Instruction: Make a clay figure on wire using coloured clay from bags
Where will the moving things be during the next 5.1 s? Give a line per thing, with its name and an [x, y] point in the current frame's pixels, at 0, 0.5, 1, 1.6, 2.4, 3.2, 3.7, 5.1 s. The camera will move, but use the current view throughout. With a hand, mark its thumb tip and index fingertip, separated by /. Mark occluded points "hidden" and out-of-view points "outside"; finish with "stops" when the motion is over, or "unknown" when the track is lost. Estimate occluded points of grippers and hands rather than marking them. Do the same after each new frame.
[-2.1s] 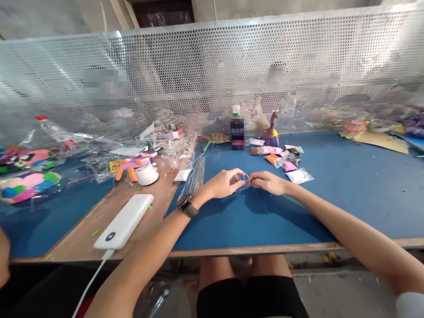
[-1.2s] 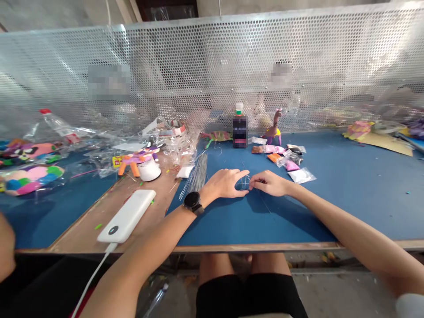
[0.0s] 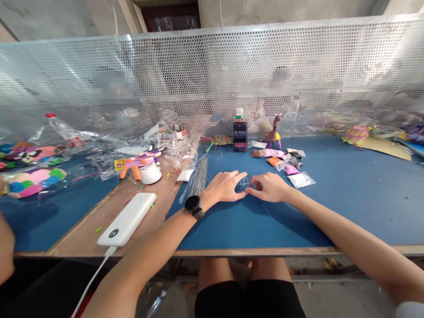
wire figure frame: [242, 185] [242, 186] [241, 187] [241, 187] [245, 176] [252, 200] [250, 202] [265, 189]
left hand: [247, 191]/[246, 175] [248, 191]/[246, 179] [252, 197]/[245, 185] [252, 200]/[247, 186] [249, 173]/[244, 180] [251, 173]/[253, 180] [250, 176]/[250, 175] [238, 165]/[240, 168]
right hand: [246, 190]/[253, 189] [251, 188]/[252, 191] [251, 189]/[247, 194] [250, 193]/[247, 196] [253, 172]/[257, 179] [251, 167]/[256, 179] [247, 171]/[253, 185] [251, 171]/[257, 179]

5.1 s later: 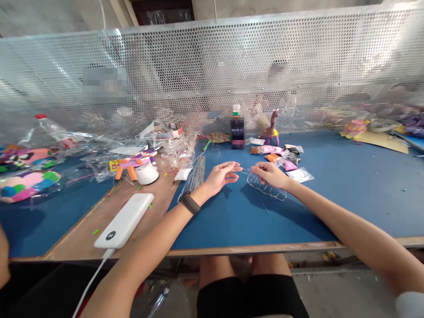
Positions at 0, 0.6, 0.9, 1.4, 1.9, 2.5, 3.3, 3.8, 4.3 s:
left hand: [236, 163]/[239, 165] [233, 159]/[234, 160] [242, 170]/[243, 165] [251, 177]/[246, 176] [252, 183]/[246, 178] [254, 182]/[245, 178] [256, 180]/[248, 177] [250, 173]/[244, 170] [249, 173]/[246, 172]
right hand: [249, 168]/[256, 176] [249, 167]/[254, 176] [248, 170]/[252, 177] [246, 173]/[253, 180] [247, 175]/[253, 181] [248, 174]/[257, 180] [250, 170]/[263, 180] [249, 169]/[246, 169] [249, 173]/[247, 175]

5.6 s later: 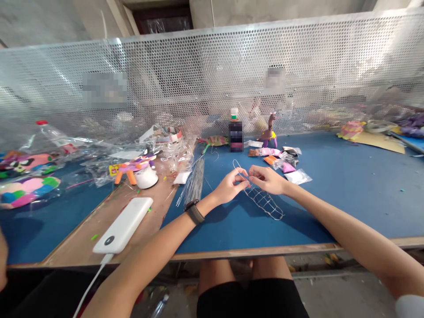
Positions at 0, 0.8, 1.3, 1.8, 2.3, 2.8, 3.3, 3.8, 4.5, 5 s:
wire figure frame: [260, 196] [253, 186] [254, 183] [255, 182] [243, 180] [237, 174] [235, 173] [239, 171] [237, 166] [243, 185]
left hand: [251, 183]/[247, 177] [242, 175]/[240, 173] [245, 175]/[243, 177] [245, 174]/[242, 176] [246, 175]/[246, 179] [239, 169]/[238, 173] [239, 168]/[234, 170] [240, 172]/[235, 171] [243, 177]/[243, 167] [240, 167]/[243, 177]
right hand: [249, 180]/[252, 180] [246, 177]/[248, 178] [247, 172]/[251, 176] [249, 167]/[251, 172] [247, 182]/[240, 180] [248, 172]/[248, 163] [244, 180]/[242, 179] [243, 182]/[241, 182] [243, 179]/[246, 175] [247, 169]/[247, 170]

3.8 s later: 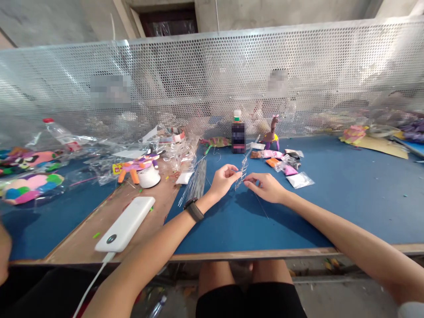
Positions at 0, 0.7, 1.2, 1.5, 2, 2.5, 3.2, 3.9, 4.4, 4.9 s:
wire figure frame: [242, 172] [240, 167] [246, 187] [247, 189] [247, 182] [246, 170] [249, 168] [234, 169] [226, 168] [226, 168]
small bag of black clay: [292, 162] [292, 162] [292, 162] [292, 162] [292, 162] [292, 162] [292, 162] [293, 163] [253, 175] [241, 179]
left hand: [242, 173]/[237, 172] [245, 178]/[246, 169] [243, 169]/[245, 179] [240, 166]/[240, 175] [240, 167]/[246, 176] [242, 172]/[244, 174] [244, 174]/[243, 179] [230, 177]/[230, 170] [248, 182]/[247, 169] [236, 183]/[246, 171]
right hand: [245, 184]/[243, 184] [246, 180]/[249, 177] [250, 170]/[249, 172] [252, 169]/[251, 175] [254, 165]/[254, 172] [250, 169]/[249, 173] [252, 166]/[252, 172] [285, 163]/[287, 157] [255, 168]/[249, 165] [245, 182]/[244, 186]

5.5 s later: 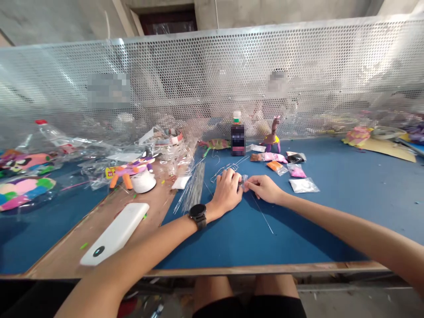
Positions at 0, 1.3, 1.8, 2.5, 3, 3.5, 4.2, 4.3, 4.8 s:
left hand: [238, 186]/[240, 184] [244, 184]/[248, 185] [244, 186]/[248, 185] [244, 186]/[248, 186] [244, 188]/[245, 190] [243, 189]/[243, 193] [245, 189]/[244, 193] stops

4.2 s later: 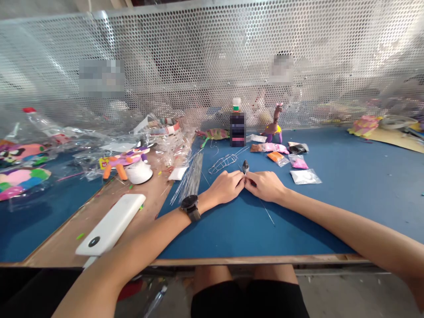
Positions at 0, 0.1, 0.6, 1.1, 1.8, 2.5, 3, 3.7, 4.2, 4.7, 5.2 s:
left hand: [244, 180]/[243, 185] [244, 180]/[243, 185] [244, 180]/[240, 187] [242, 179]/[237, 187] [241, 177]/[236, 186] [235, 164]/[235, 159] [236, 165]/[236, 167] [242, 169]/[236, 177] [241, 173]/[243, 162] [244, 176]/[241, 181] [242, 175]/[236, 188]
right hand: [246, 181]/[248, 184] [246, 181]/[248, 184] [246, 182]/[249, 186] [248, 176]/[250, 178] [246, 178]/[248, 179] [250, 170]/[245, 171] [248, 171]/[246, 172] [243, 178]/[241, 175] [249, 168]/[244, 169] [249, 169]/[245, 169] [251, 168]/[247, 176]

